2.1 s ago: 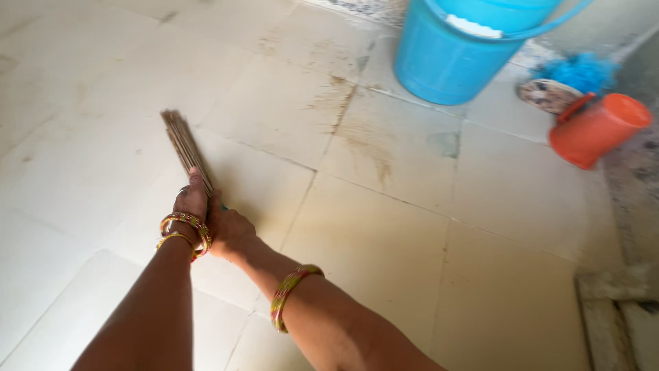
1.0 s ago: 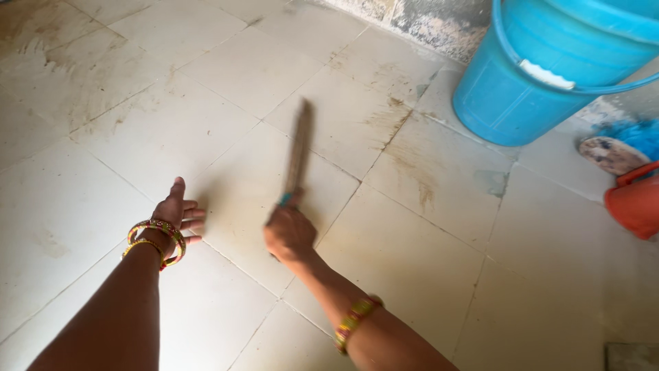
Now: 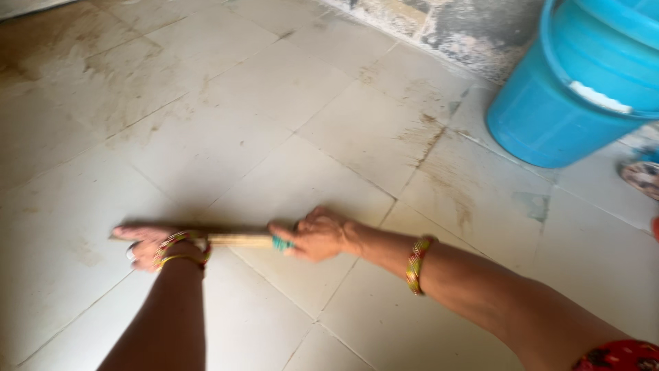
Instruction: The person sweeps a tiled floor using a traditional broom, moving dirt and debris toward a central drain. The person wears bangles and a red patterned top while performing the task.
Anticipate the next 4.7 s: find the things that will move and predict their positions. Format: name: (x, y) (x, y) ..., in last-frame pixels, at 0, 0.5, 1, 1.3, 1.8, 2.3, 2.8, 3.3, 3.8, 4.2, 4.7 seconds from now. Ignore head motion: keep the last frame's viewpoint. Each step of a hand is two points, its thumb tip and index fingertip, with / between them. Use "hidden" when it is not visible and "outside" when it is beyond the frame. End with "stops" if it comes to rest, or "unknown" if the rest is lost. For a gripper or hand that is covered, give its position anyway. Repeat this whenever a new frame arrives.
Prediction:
brown stick broom with teal binding: (229, 240) (214, 156) (274, 128) (257, 198) (240, 120) (221, 138) (274, 155) (290, 149) (282, 100) (335, 124) (313, 95)
left hand: (109, 234)/(147, 244) (161, 218)/(165, 238) (225, 203)/(191, 207) (191, 186)/(175, 205) (137, 192)/(155, 204) (139, 203)/(157, 217) (183, 170)/(199, 190) (232, 144)/(231, 163) (297, 118)/(298, 134) (325, 140)/(313, 131) (309, 116)/(293, 110)
right hand: (290, 255)/(275, 226) (261, 194)/(265, 164) (301, 157)/(302, 132) (313, 211)/(296, 186) (260, 148)/(259, 125) (256, 163)/(248, 143) (326, 173)/(306, 150) (331, 171)/(314, 144) (311, 149)/(309, 118) (351, 88)/(347, 85) (355, 79)/(352, 79)

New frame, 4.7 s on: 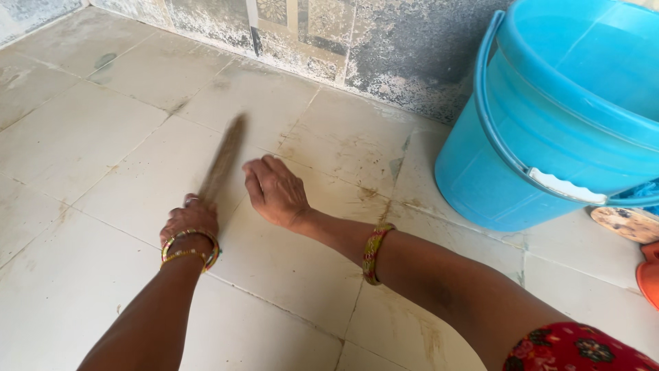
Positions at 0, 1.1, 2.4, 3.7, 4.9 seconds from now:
brown stick broom with teal binding: (213, 183) (332, 193) (273, 172) (249, 138) (163, 200)
left hand: (213, 214)/(191, 209) (320, 218)/(311, 198) (251, 160)/(255, 178) (148, 184)/(162, 196) (61, 218)/(86, 225)
right hand: (251, 175)/(249, 172) (354, 140)/(370, 132) (273, 210)/(283, 177) (263, 177)/(272, 167) (185, 256)/(190, 227)

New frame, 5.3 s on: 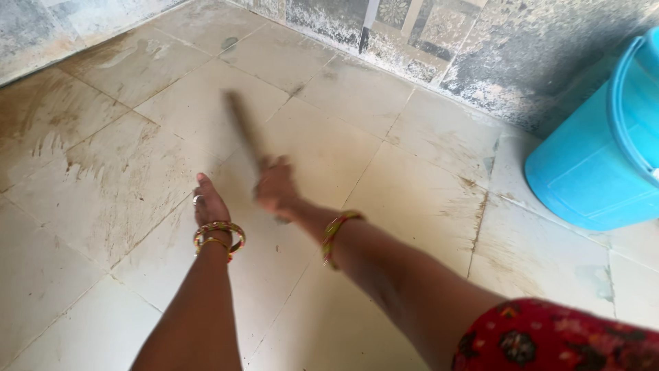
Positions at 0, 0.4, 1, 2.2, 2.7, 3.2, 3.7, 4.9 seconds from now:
brown stick broom with teal binding: (255, 150) (287, 156) (241, 136) (247, 130) (322, 88) (234, 134) (321, 92) (214, 129)
left hand: (196, 172)/(204, 184) (191, 176)/(197, 183) (136, 179)/(142, 189) (192, 135)/(185, 152) (232, 107)/(221, 123) (246, 98)/(221, 118) (222, 112)/(204, 131) (185, 109)/(188, 121)
right hand: (261, 190)/(268, 162) (296, 194)/(301, 177) (256, 173)/(261, 172) (265, 162)/(257, 144) (316, 123)/(321, 111) (273, 159)/(254, 137) (321, 121)/(326, 105) (246, 154)/(231, 129)

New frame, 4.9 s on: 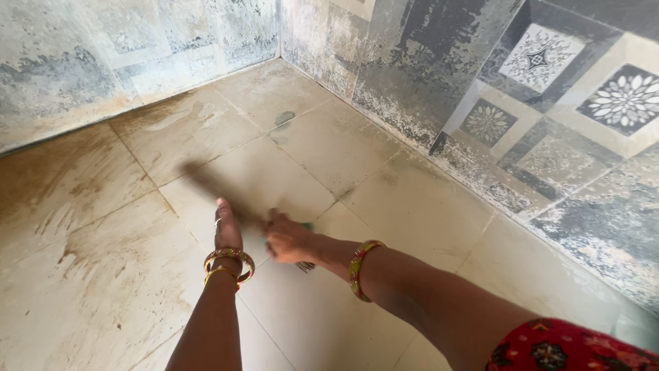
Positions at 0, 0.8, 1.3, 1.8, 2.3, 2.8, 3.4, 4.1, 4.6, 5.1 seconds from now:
brown stick broom with teal binding: (245, 214) (274, 173) (265, 165) (233, 206) (270, 164) (194, 233) (234, 198) (218, 211) (88, 364) (121, 320)
left hand: (217, 198)/(223, 200) (209, 206)/(195, 216) (206, 213)/(191, 221) (185, 241)/(185, 249) (164, 275)/(138, 267) (155, 309)/(133, 291) (143, 322)/(122, 298) outside outside outside
right hand: (273, 246)/(263, 215) (285, 206)/(282, 187) (276, 193)/(273, 166) (255, 235)/(247, 217) (272, 194)/(275, 165) (225, 263)/(209, 235) (246, 236)/(241, 210) (226, 244)/(228, 228) (167, 358)/(119, 339) (187, 314)/(146, 299)

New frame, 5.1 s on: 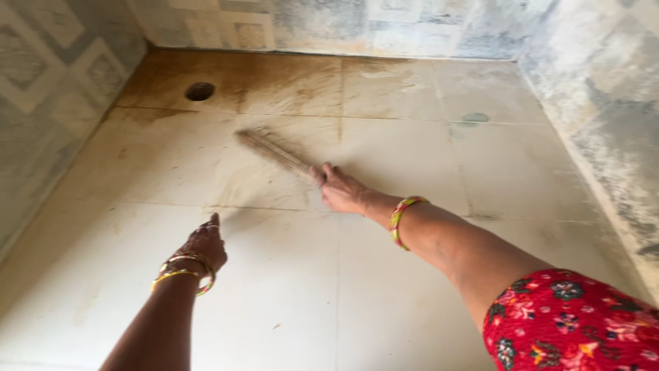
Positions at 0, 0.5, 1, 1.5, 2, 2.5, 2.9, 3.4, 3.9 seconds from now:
brown stick broom with teal binding: (297, 167) (254, 215) (182, 240) (268, 170) (321, 162) (322, 189) (308, 142) (347, 157) (288, 145)
left hand: (218, 241)/(210, 213) (189, 271)/(176, 242) (187, 255)/(165, 232) (214, 255)/(194, 224) (259, 237)/(243, 220) (277, 233)/(250, 213) (284, 242)/(264, 219) (280, 237)/(265, 184) (256, 232)/(236, 180)
right hand: (327, 195)/(315, 166) (308, 231)/(282, 210) (243, 247)/(215, 226) (293, 195)/(285, 168) (355, 187)/(344, 164) (376, 207)/(354, 186) (343, 178)/(336, 146) (344, 185)/(347, 178) (284, 166)/(297, 139)

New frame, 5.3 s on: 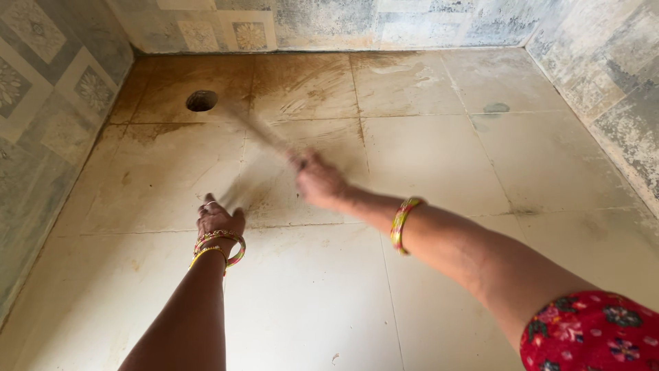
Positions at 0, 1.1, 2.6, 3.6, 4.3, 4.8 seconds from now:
brown stick broom with teal binding: (278, 146) (239, 162) (288, 161) (338, 129) (384, 109) (376, 95)
left hand: (241, 212)/(207, 195) (214, 220)/(191, 217) (266, 158)/(235, 154) (307, 154)/(282, 166) (353, 135)/(333, 146) (346, 113)/(325, 129)
right hand: (305, 187)/(287, 147) (271, 197)/(257, 160) (340, 181)/(314, 158) (342, 159)/(330, 135) (378, 132)/(386, 116) (375, 120)/(380, 100)

